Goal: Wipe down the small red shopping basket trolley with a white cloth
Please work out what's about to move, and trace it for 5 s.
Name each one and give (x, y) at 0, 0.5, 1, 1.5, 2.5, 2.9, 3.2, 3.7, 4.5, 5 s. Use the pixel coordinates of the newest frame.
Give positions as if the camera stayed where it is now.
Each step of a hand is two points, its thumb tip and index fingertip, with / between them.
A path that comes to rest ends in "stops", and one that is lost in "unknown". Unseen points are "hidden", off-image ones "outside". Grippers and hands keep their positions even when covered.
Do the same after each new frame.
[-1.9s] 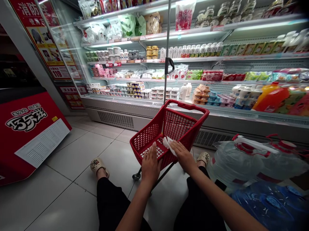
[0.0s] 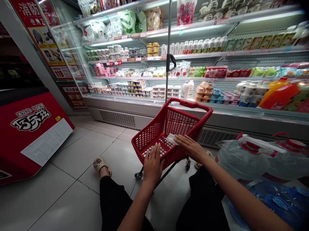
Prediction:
white cloth: (172, 139) (169, 142) (179, 134) (165, 143) (174, 132) (160, 155) (171, 140) (164, 150) (166, 148) (166, 147)
left hand: (162, 158)/(161, 144) (162, 157)/(159, 144) (162, 157)/(159, 144) (160, 156)/(156, 143) (157, 159)/(153, 141) (159, 159)/(158, 142) (155, 157)/(154, 143) (162, 156)/(160, 141) (159, 160)/(162, 145) (164, 162)/(164, 147)
right hand: (184, 146)/(175, 139) (179, 150)/(170, 140) (189, 145)/(179, 137) (179, 152)/(169, 146) (182, 142)/(174, 135) (170, 161)/(160, 157) (180, 150)/(171, 142) (170, 161)/(161, 151) (178, 162)/(167, 152) (170, 161)/(164, 150)

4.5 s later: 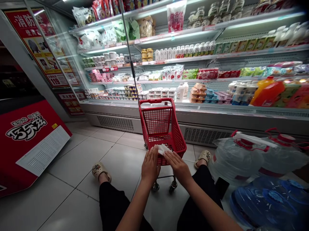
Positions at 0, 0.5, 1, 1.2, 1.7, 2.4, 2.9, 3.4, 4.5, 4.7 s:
small red shopping trolley: (161, 133) (161, 133) (159, 134) (160, 133) (157, 134) (154, 134) (153, 136) (152, 137) (152, 139) (152, 140)
white cloth: (163, 150) (164, 149) (184, 144) (171, 150) (183, 141) (182, 146) (175, 146) (189, 142) (186, 137) (178, 137)
left hand: (157, 162)/(159, 147) (162, 164)/(161, 149) (165, 168)/(169, 153) (169, 167)/(171, 152) (167, 160)/(166, 143) (165, 156)/(163, 140) (171, 159)/(167, 141) (155, 150)/(156, 137) (148, 151)/(153, 138) (152, 151)/(155, 139)
right hand: (175, 163)/(165, 153) (168, 162)/(161, 151) (189, 157)/(183, 147) (177, 164)/(171, 154) (191, 152)/(184, 142) (189, 160)/(184, 149) (179, 156)/(173, 144) (195, 159)/(188, 146) (189, 147)/(183, 138) (181, 147)/(174, 137)

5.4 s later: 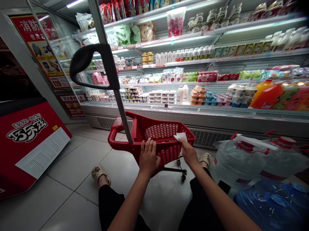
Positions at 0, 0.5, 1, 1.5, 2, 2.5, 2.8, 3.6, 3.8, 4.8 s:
white cloth: (181, 137) (177, 138) (163, 139) (184, 146) (169, 145) (191, 143) (181, 142) (165, 143) (180, 143) (165, 160)
left hand: (156, 155)/(156, 142) (153, 156)/(155, 143) (153, 155)/(154, 142) (148, 156)/(153, 143) (152, 154)/(151, 143) (149, 155)/(151, 143) (151, 156)/(151, 143) (147, 156)/(149, 142) (147, 156)/(149, 143) (161, 157)/(156, 146)
right hand: (183, 147)/(177, 139) (184, 147)/(176, 139) (169, 150)/(160, 142) (193, 150)/(185, 142) (172, 156)/(163, 144) (193, 153)/(188, 143) (187, 152)/(182, 141) (173, 154)/(165, 141) (189, 154)/(183, 143) (178, 174)/(167, 163)

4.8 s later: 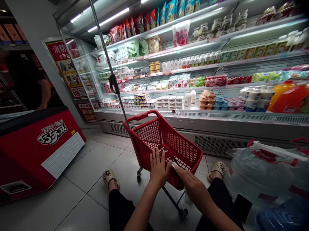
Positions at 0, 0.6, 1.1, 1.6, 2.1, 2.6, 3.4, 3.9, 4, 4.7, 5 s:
white cloth: (174, 166) (178, 166) (183, 164) (167, 176) (173, 148) (169, 174) (172, 173) (181, 149) (181, 148) (179, 165) (184, 159)
left hand: (170, 163)/(164, 151) (175, 164)/(169, 153) (170, 166)/(164, 151) (152, 161)/(146, 148) (163, 166)/(159, 152) (163, 164)/(159, 151) (165, 164)/(159, 152) (179, 181)/(178, 162) (176, 182)/(176, 163) (183, 175)/(178, 155) (178, 176)/(178, 157)
right hand: (188, 181)/(176, 169) (193, 179)/(181, 166) (194, 173)/(183, 164) (179, 184)/(167, 178) (180, 152)/(173, 148) (183, 181)/(172, 177) (186, 182)/(174, 175) (188, 156)/(181, 148) (189, 155)/(182, 147) (186, 176)/(178, 163) (196, 171)/(186, 159)

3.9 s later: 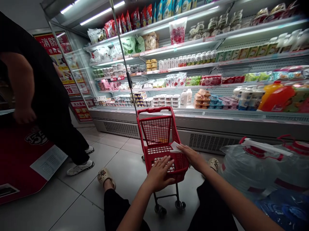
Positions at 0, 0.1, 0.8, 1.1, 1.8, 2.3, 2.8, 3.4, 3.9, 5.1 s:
small red shopping trolley: (161, 145) (160, 145) (159, 145) (157, 145) (153, 145) (152, 145) (154, 147) (155, 148) (155, 149) (160, 148)
white cloth: (176, 148) (176, 147) (174, 163) (179, 157) (174, 154) (188, 147) (159, 146) (171, 147) (169, 147) hidden
left hand: (173, 179)/(173, 160) (170, 179)/(171, 161) (178, 173)/(173, 153) (173, 174)/(173, 155) (171, 162)/(171, 148) (153, 155)/(154, 145) (160, 160)/(160, 146) (152, 155)/(152, 145) (153, 159)/(154, 146) (149, 155)/(151, 143)
right hand: (183, 154)/(176, 146) (184, 153)/(177, 145) (181, 173)/(172, 162) (190, 168)/(181, 157) (177, 164)/(175, 152) (191, 158)/(187, 149) (168, 156)/(162, 146) (179, 157)/(173, 146) (181, 158)/(173, 147) (149, 158)/(143, 145)

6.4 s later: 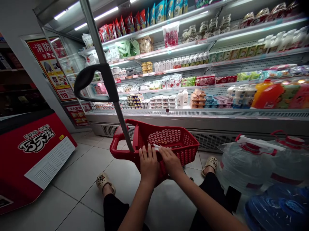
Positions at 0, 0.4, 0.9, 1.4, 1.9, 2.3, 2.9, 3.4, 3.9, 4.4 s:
small red shopping trolley: (155, 149) (153, 149) (152, 150) (152, 150) (150, 147) (149, 149) (152, 149) (154, 148) (152, 146) (152, 145)
white cloth: (156, 148) (171, 147) (155, 149) (186, 145) (174, 149) (162, 151) (178, 155) (170, 165) (155, 167) (177, 156)
left hand: (155, 159)/(153, 147) (151, 162)/(154, 148) (153, 163)/(156, 150) (154, 164)/(156, 149) (157, 163)/(158, 147) (158, 166)/(160, 150) (157, 166)/(160, 151) (153, 153)/(147, 147) (147, 154)/(146, 147) (158, 161)/(156, 152)
right hand: (167, 157)/(159, 148) (183, 156)/(174, 147) (166, 160)/(157, 149) (196, 153)/(187, 145) (180, 157)/(174, 149) (170, 158)/(164, 151) (183, 158)/(178, 154) (185, 178)/(173, 168) (168, 180)/(155, 169) (188, 164)/(178, 156)

